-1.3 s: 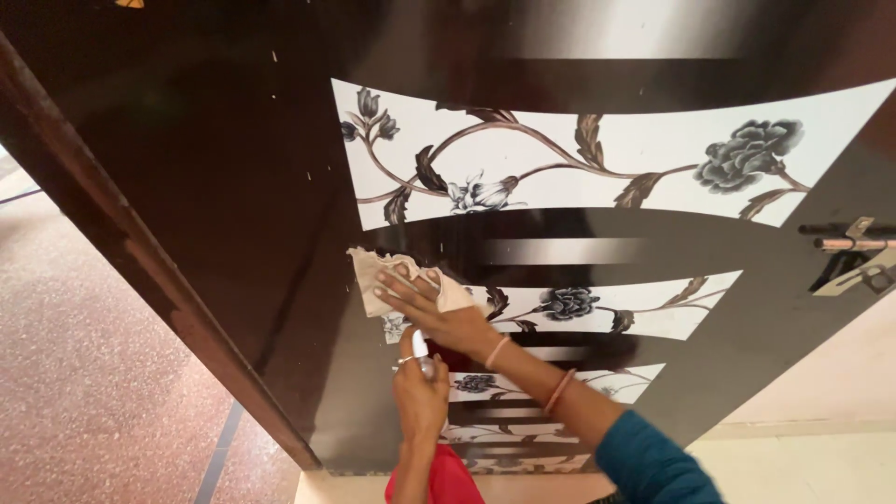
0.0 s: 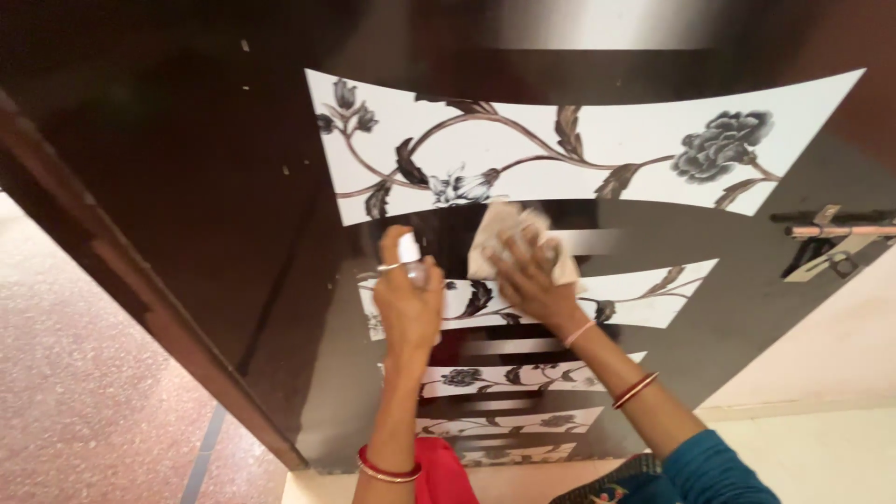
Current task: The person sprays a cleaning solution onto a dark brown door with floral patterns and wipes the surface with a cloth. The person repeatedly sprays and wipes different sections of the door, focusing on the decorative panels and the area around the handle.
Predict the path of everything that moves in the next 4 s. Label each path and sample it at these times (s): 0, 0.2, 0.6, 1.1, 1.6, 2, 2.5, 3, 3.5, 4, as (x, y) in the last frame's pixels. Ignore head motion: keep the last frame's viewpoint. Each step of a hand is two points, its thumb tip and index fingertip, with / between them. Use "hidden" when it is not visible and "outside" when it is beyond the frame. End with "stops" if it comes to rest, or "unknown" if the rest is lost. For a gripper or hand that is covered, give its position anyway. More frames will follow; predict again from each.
beige cleaning cloth: (518, 242) (507, 134) (354, 247) (749, 131) (530, 12) (407, 41) (857, 44) outside (490, 21) outside
small spray bottle with white nozzle: (413, 265) (343, 267) (302, 283) (384, 263) (421, 271) (426, 238) (522, 169) (683, 178) (398, 29) (329, 178)
left hand: (430, 259)/(406, 228) (362, 260)/(325, 234) (322, 269)/(275, 248) (401, 253)/(369, 222) (435, 265)/(411, 231) (445, 233)/(421, 195) (531, 174)/(526, 112) (665, 189)/(716, 131) (427, 37)/outside (355, 169)/(299, 118)
right hand: (499, 266)/(490, 237) (470, 192)/(470, 150) (367, 274)/(319, 255) (685, 163)/(732, 123) (487, 82)/(516, 19) (411, 127)/(381, 68) (776, 71)/(839, 7) (765, 41)/outside (473, 112)/(457, 56) outside

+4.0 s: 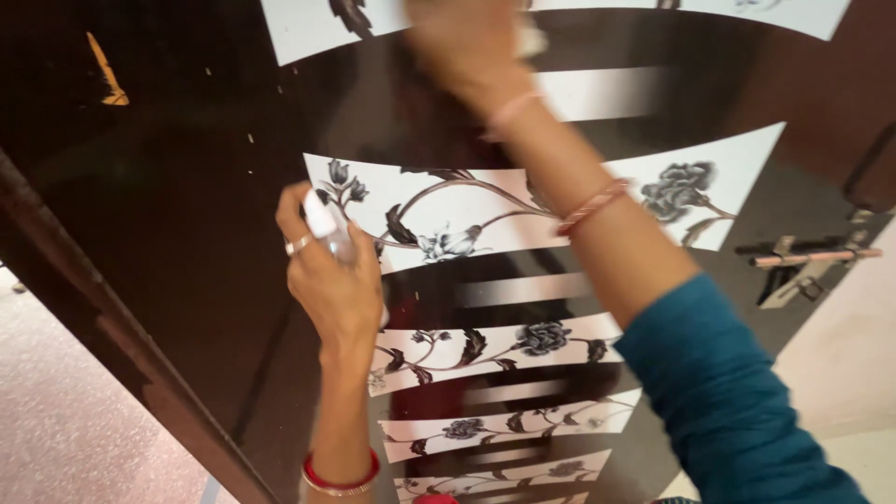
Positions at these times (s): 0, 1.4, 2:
beige cleaning cloth: (504, 21) (692, 132) (894, 135)
small spray bottle with white nozzle: (332, 232) (556, 297) (579, 311)
left hand: (354, 223)/(306, 186) (568, 295)/(554, 256) (591, 312)/(581, 272)
right hand: (358, 8)/(378, 16) (661, 169)/(698, 129) (870, 136)/outside

